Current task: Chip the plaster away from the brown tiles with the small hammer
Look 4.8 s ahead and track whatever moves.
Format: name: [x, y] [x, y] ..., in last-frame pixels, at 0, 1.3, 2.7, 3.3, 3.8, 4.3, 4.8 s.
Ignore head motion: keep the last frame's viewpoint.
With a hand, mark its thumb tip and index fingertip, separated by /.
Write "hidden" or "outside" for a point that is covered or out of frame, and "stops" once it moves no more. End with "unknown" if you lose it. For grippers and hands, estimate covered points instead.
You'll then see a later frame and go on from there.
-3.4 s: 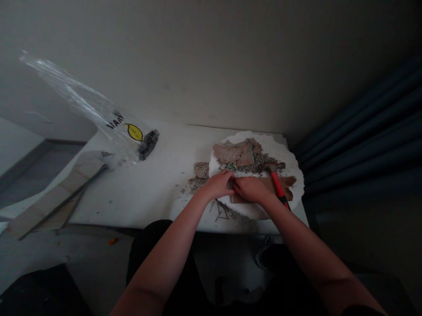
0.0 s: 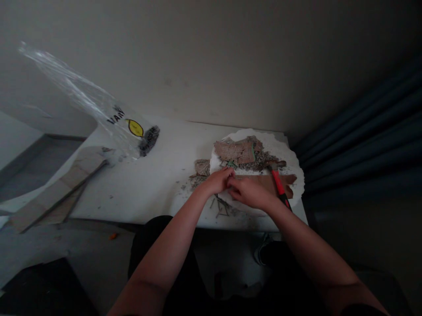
right hand: [231, 192]/[229, 190] [236, 183]/[236, 183] [235, 183]/[235, 183] [235, 183]/[234, 182] [236, 183]/[231, 179] [240, 181]/[238, 179] [241, 181]/[236, 182]

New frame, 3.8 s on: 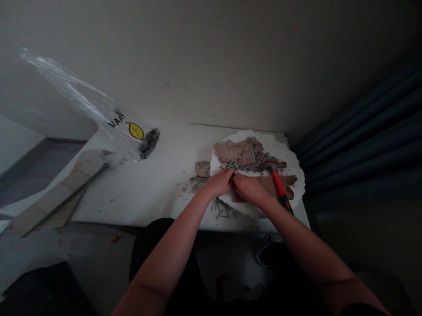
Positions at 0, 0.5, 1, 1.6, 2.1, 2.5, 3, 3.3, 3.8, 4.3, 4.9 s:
left hand: [232, 181]/[234, 177] [233, 181]/[234, 177] [234, 181]/[234, 178] [234, 181]/[234, 178] [233, 180]/[234, 177] [233, 180]/[234, 177] [233, 180]/[234, 178] [232, 181]/[234, 178] [233, 181]/[234, 178] [227, 167]/[229, 165] [224, 216]/[218, 216]
right hand: [237, 185]/[232, 180] [240, 182]/[239, 181] [242, 183]/[237, 184] [244, 187]/[240, 188] [241, 184]/[237, 183] [238, 184]/[235, 182] [239, 184]/[236, 182] [238, 186]/[235, 181] [244, 180]/[243, 182] [224, 207]/[224, 204] [283, 197]/[283, 199]

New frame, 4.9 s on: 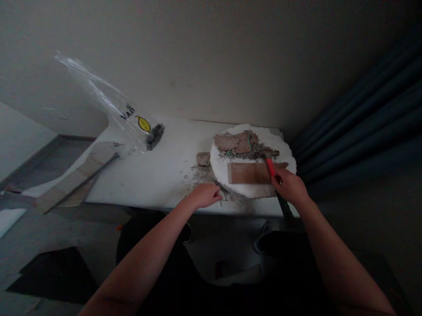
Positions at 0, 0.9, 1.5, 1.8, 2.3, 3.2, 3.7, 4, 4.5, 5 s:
small hammer with red and black handle: [276, 180] [273, 178] [273, 178] [273, 180] [273, 181] [274, 181] [274, 180] [279, 181] [259, 192] [262, 190]
thin metal nail: hidden hidden [240, 181] [230, 164] stops
left hand: [222, 196]/[216, 197] [221, 198]/[220, 197] [242, 187]/[245, 183] [232, 165]/[230, 164] [232, 167]/[231, 165] [234, 168]/[232, 166] stops
right hand: [273, 178]/[275, 180] [272, 183]/[275, 178] [269, 175]/[273, 169] [269, 175]/[272, 168] [268, 175]/[271, 169] [269, 175]/[272, 167] [273, 186]/[276, 170] [278, 185]/[278, 170] [261, 198]/[256, 180] [261, 194]/[259, 175]

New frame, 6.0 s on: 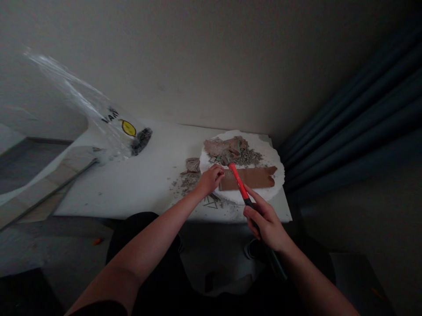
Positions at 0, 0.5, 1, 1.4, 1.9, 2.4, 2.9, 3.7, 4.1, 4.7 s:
left hand: [223, 176]/[223, 177] [223, 176]/[222, 178] [223, 177]/[223, 177] [223, 177]/[223, 178] [223, 178]/[223, 178] [223, 178]/[223, 178] [223, 178]/[223, 178] [216, 179]/[222, 171] [223, 182]/[221, 170] [211, 177]/[214, 168]

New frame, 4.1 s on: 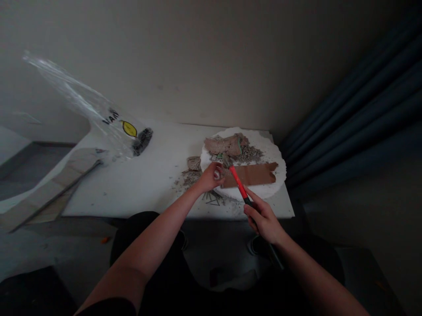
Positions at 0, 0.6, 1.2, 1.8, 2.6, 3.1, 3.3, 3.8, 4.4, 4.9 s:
small hammer with red and black handle: [247, 200] [244, 202] [256, 195] [254, 193] [254, 193] [254, 194] [255, 194] [255, 194] [256, 193] [254, 196]
thin metal nail: hidden hidden hidden [210, 167] [226, 169] stops
left hand: [224, 180]/[222, 168] [212, 174]/[215, 166] [206, 197]/[205, 196] [211, 170]/[212, 169] [227, 172]/[228, 172] [225, 170]/[226, 172] [225, 171]/[226, 173] stops
right hand: [244, 205]/[242, 187] [242, 207]/[240, 190] [254, 197]/[255, 181] [252, 198]/[252, 182] [252, 198]/[251, 183] [252, 198]/[252, 183] [252, 199]/[251, 183] [251, 198]/[251, 183] [255, 198]/[254, 180] [253, 202]/[251, 181]

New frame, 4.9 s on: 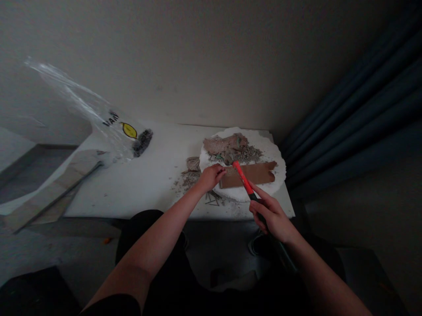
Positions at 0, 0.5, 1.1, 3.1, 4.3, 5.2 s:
left hand: [226, 172]/[225, 175] [226, 173]/[225, 176] [226, 174]/[224, 176] [208, 193]/[207, 191] [226, 169]/[226, 171] [227, 170]/[226, 172]

